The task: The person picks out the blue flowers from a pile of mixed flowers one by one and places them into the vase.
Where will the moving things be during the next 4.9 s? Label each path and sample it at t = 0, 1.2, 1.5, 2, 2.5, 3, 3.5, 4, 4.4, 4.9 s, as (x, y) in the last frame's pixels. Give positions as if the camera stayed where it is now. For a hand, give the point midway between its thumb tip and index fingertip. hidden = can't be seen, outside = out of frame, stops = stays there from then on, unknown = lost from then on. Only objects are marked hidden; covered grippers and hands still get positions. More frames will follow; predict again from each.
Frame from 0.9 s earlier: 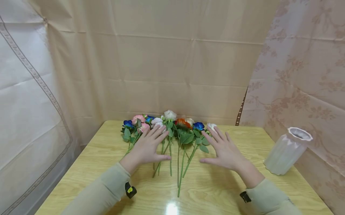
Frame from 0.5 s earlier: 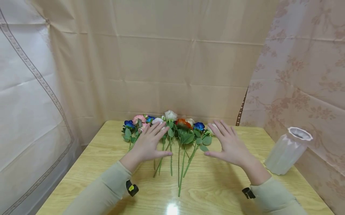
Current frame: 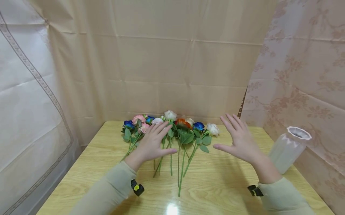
white ribbed vase: (287, 150) (287, 150) (287, 150) (287, 150) (287, 150) (287, 150) (287, 150) (285, 150) (279, 149) (263, 146)
left hand: (175, 137) (191, 132) (194, 132) (200, 134) (207, 138) (210, 139) (212, 141) (212, 142) (211, 142) (207, 142)
right hand: (218, 131) (261, 119) (275, 119) (289, 121) (298, 126) (297, 132) unknown

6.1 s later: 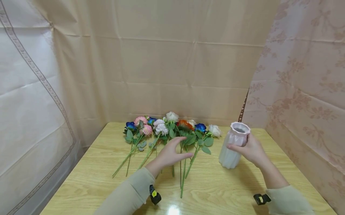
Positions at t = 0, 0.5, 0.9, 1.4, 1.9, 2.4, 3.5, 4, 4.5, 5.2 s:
left hand: (190, 145) (188, 143) (188, 134) (194, 128) (200, 129) (198, 133) (190, 138) (196, 142) (203, 150) (209, 157)

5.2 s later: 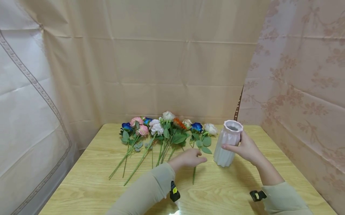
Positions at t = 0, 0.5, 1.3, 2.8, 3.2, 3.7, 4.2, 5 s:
left hand: (205, 156) (205, 151) (199, 136) (191, 155) (192, 155) (191, 155) (191, 153) (188, 152)

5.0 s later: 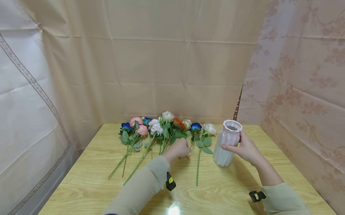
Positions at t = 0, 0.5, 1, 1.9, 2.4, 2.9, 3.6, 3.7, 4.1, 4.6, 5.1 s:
blue rose: (196, 128) (195, 128) (195, 128) (201, 116) (198, 108) (189, 101) (181, 101) (182, 101) (181, 102) (180, 101) (178, 100)
left hand: (188, 152) (189, 154) (188, 152) (193, 144) (191, 141) (185, 139) (178, 141) stops
right hand: (227, 135) (227, 136) (227, 136) (227, 136) (227, 136) (228, 136) (227, 136) (227, 136) (227, 136) (228, 136) (235, 132)

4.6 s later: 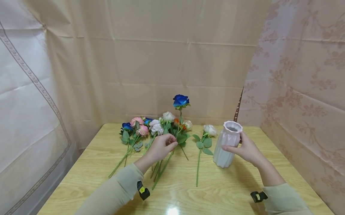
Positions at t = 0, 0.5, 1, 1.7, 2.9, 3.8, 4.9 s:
blue rose: (181, 102) (179, 101) (179, 101) (180, 102) (179, 102) (184, 104) (188, 107)
left hand: (178, 143) (177, 142) (176, 142) (176, 142) (175, 143) (180, 145) (186, 148)
right hand: (228, 137) (235, 133) (240, 127) (235, 121) (210, 122) (193, 127) (187, 132)

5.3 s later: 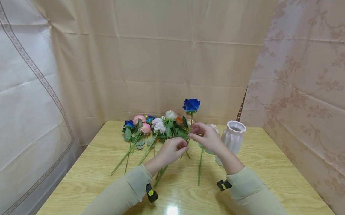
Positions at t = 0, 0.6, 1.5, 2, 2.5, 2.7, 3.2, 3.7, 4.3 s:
blue rose: (191, 107) (191, 108) (201, 101) (215, 91) (229, 81) (235, 78) (249, 73) (261, 68) (266, 66)
left hand: (188, 147) (188, 149) (186, 143) (188, 137) (192, 134) (194, 133) (199, 131) (204, 129) (209, 127)
right hand: (190, 131) (189, 132) (199, 126) (210, 117) (221, 108) (226, 106) (239, 101) (248, 96) (254, 94)

